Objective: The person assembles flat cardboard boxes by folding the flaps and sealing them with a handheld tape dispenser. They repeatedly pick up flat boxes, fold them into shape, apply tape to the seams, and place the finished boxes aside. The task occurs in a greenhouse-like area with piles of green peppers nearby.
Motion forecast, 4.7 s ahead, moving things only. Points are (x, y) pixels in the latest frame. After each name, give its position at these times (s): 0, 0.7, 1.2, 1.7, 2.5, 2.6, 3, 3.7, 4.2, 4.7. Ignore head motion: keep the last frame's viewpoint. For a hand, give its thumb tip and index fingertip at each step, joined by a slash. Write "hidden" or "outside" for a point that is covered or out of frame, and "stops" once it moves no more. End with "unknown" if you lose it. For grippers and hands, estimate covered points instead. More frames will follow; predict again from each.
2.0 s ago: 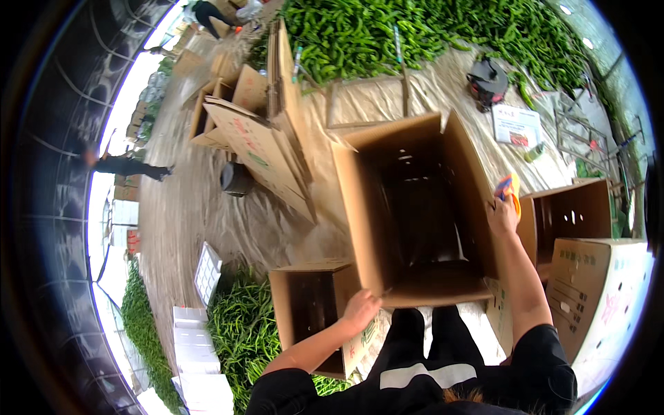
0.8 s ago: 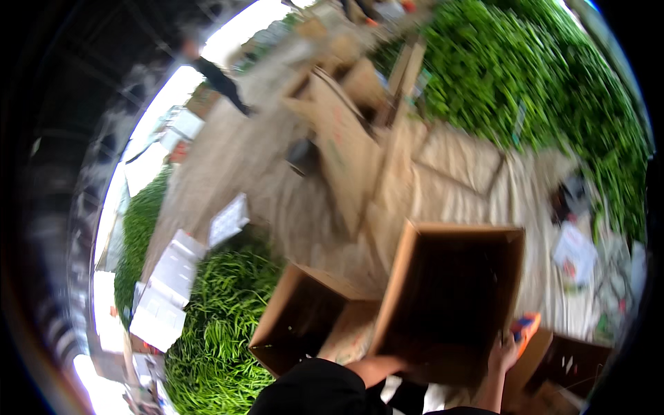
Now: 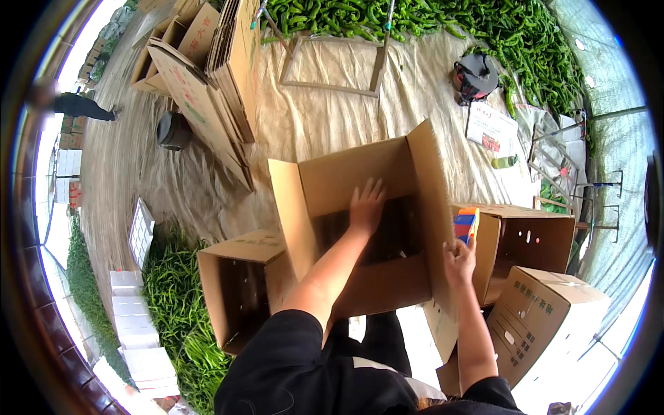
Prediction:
printed cardboard box: (365, 228) (365, 226) (365, 225) (359, 211) (351, 182) (351, 182) (351, 182) (358, 179) (361, 211) (379, 238)
orange and blue tape dispenser: (466, 226) (429, 235) (420, 235) (399, 250) (366, 228) (360, 225) (369, 228) (369, 213) (372, 223) (391, 337)
left hand: (378, 200)/(382, 188) (352, 212)/(333, 192) (369, 206)/(351, 154) (368, 192)/(363, 147) (352, 201)/(358, 199) (350, 201)/(353, 205) (341, 117)/(342, 122) (380, 137)/(381, 141) (375, 167)/(385, 147) (372, 163)/(381, 140)
right hand: (446, 245)/(451, 241) (385, 252)/(408, 234) (376, 254)/(402, 234) (378, 272)/(399, 271) (358, 249)/(369, 241) (354, 244)/(364, 237) (363, 242)/(373, 251) (365, 215)/(371, 234) (369, 231)/(376, 247) (389, 343)/(393, 351)

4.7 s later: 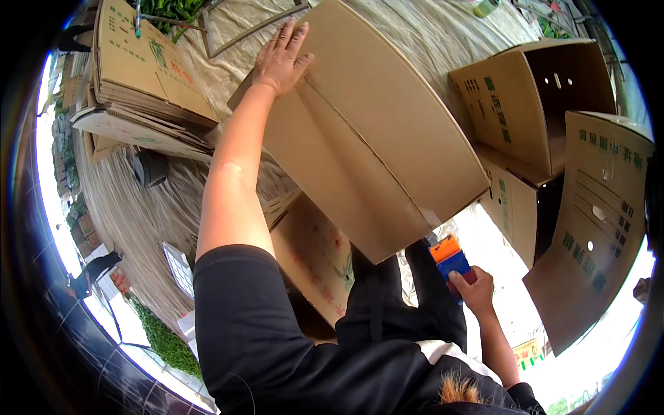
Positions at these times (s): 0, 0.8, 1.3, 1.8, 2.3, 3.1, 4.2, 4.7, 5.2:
printed cardboard box: (363, 135) (382, 143) (372, 119) (344, 122) (344, 122) (337, 121) (319, 12) (360, 86) (366, 103)
orange and blue tape dispenser: (452, 264) (434, 247) (427, 240) (462, 191) (352, 162) (462, 58) hidden (478, 136) (497, 173)
left hand: (313, 55)/(305, 24) (426, 236)/(436, 186) (435, 237)/(449, 194) (356, 89)/(366, 87) (291, 196)/(295, 194) (296, 175)/(310, 179) (251, 149)/(282, 127) (354, 186)/(347, 181) (295, 130)/(304, 136)
right hand: (452, 274)/(462, 281) (422, 220)/(426, 213) (427, 214)/(431, 213) (482, 227)/(491, 175) (361, 172)/(377, 138) (475, 64)/(482, 52) (479, 67)/(478, 65) (474, 152)/(484, 155) (485, 182)/(504, 185)

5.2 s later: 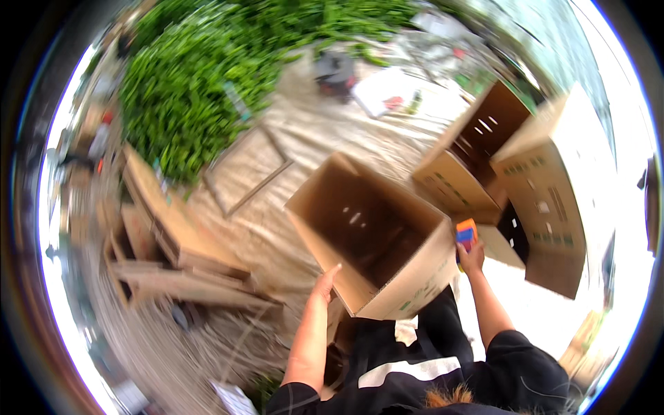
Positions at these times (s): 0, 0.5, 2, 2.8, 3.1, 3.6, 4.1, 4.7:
printed cardboard box: (373, 239) (420, 266) (472, 331) hidden hidden hidden hidden hidden
orange and blue tape dispenser: (466, 237) (486, 300) hidden (384, 261) (309, 244) (239, 254) (234, 278) (292, 290)
printed cardboard box: (192, 290) (192, 290) (192, 290) (180, 287) (178, 279) (184, 311) (221, 337) (246, 310)
left hand: (336, 268)/(340, 269) (385, 309)/(386, 307) (323, 309)/(324, 304) (183, 259)/(174, 259) (179, 260)/(174, 262) (193, 327)/(193, 328) (182, 362)/(187, 363) (221, 336)/(217, 328)
right hand: (460, 246)/(474, 240) (466, 297)/(471, 301) (491, 333)/(497, 319) (399, 281)/(398, 262) (325, 263)/(323, 246) (251, 265)/(247, 255) (265, 306)/(247, 291) (307, 320)/(291, 310)

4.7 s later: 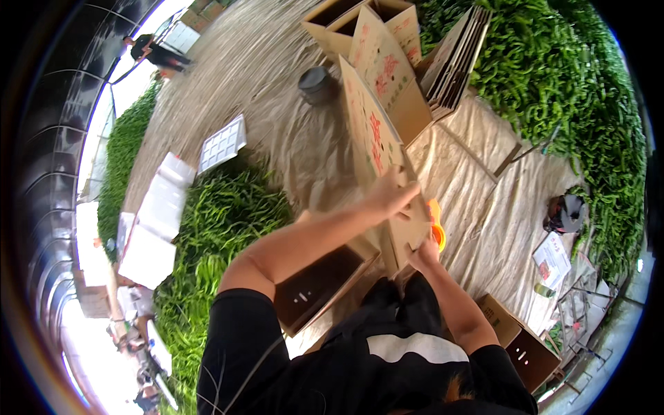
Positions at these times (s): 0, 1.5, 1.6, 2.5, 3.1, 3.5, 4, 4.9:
orange and blue tape dispenser: (436, 228) (486, 284) (487, 285) (513, 287) (558, 306) (545, 312) (546, 311) (542, 296)
printed cardboard box: (386, 171) (455, 270) (454, 264) (482, 254) (518, 264) (511, 270) (508, 256) (505, 250)
left hand: (419, 188)/(405, 170) (462, 287)/(455, 256) (464, 285)/(457, 254) (473, 288)/(470, 281) (432, 260)/(433, 259) (431, 313)/(443, 297) (453, 270)/(461, 259) (505, 258)/(516, 247)
right hand: (408, 245)/(413, 227) (464, 277)/(470, 282) (461, 287)/(468, 290) (491, 293)/(494, 291) (552, 286)/(550, 295) (542, 295)/(541, 300) (543, 293)/(540, 299) (534, 277)/(539, 285)

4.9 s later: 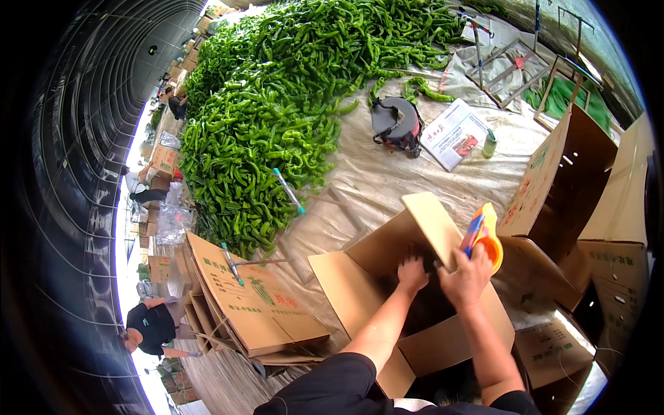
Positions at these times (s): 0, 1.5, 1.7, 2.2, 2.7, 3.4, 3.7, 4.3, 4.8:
orange and blue tape dispenser: (481, 239) (470, 262) (461, 271) (465, 276) (438, 291) (428, 279) (429, 274) (430, 272) (458, 353)
printed cardboard box: (410, 296) (438, 287) (435, 287) (438, 282) (419, 268) (419, 268) (438, 275) (426, 277) (434, 282)
left hand: (434, 271)/(425, 251) (417, 234)/(407, 218) (418, 236)/(409, 220) (422, 239)/(413, 221) (410, 251)/(407, 232) (396, 197)/(398, 201) (415, 225)/(412, 219) (425, 220)/(423, 219) (424, 235)/(426, 209)
right hand: (447, 266)/(462, 251) (436, 296)/(450, 271) (436, 314)/(444, 292) (447, 289)/(465, 285) (433, 311)/(441, 300) (423, 292)/(431, 297) (426, 280)/(432, 293) (428, 278)/(437, 294) (456, 359)/(459, 368)

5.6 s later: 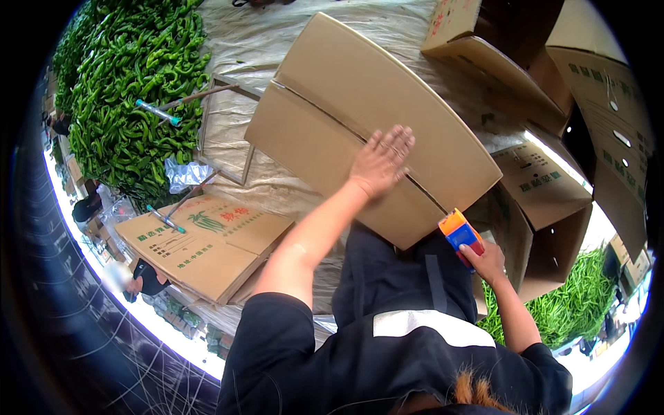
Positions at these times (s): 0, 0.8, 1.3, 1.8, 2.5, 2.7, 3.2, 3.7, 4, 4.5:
orange and blue tape dispenser: (462, 236) (461, 226) (460, 222) (461, 247) (401, 244) (372, 233) (352, 165) (416, 96) (420, 70) (392, 94)
printed cardboard box: (373, 135) (373, 143) (379, 135) (370, 132) (370, 132) (370, 132) (407, 114) (372, 134) (353, 158) (341, 168)
left hand: (406, 170)/(410, 137) (438, 220)/(443, 182) (419, 193)/(430, 161) (437, 246)/(444, 229) (360, 234)/(374, 236) (344, 225)/(351, 224) (342, 169)/(343, 172) (323, 179)/(329, 187) (303, 203)/(316, 204) (294, 216)/(308, 213)
right hand: (461, 248)/(471, 252) (446, 202)/(453, 188) (459, 215)/(463, 204) (473, 269)/(475, 225) (415, 265)/(418, 230) (386, 251)/(397, 215) (359, 177)/(371, 150) (431, 103)/(440, 76) (430, 71)/(436, 51) (394, 103)/(386, 73)

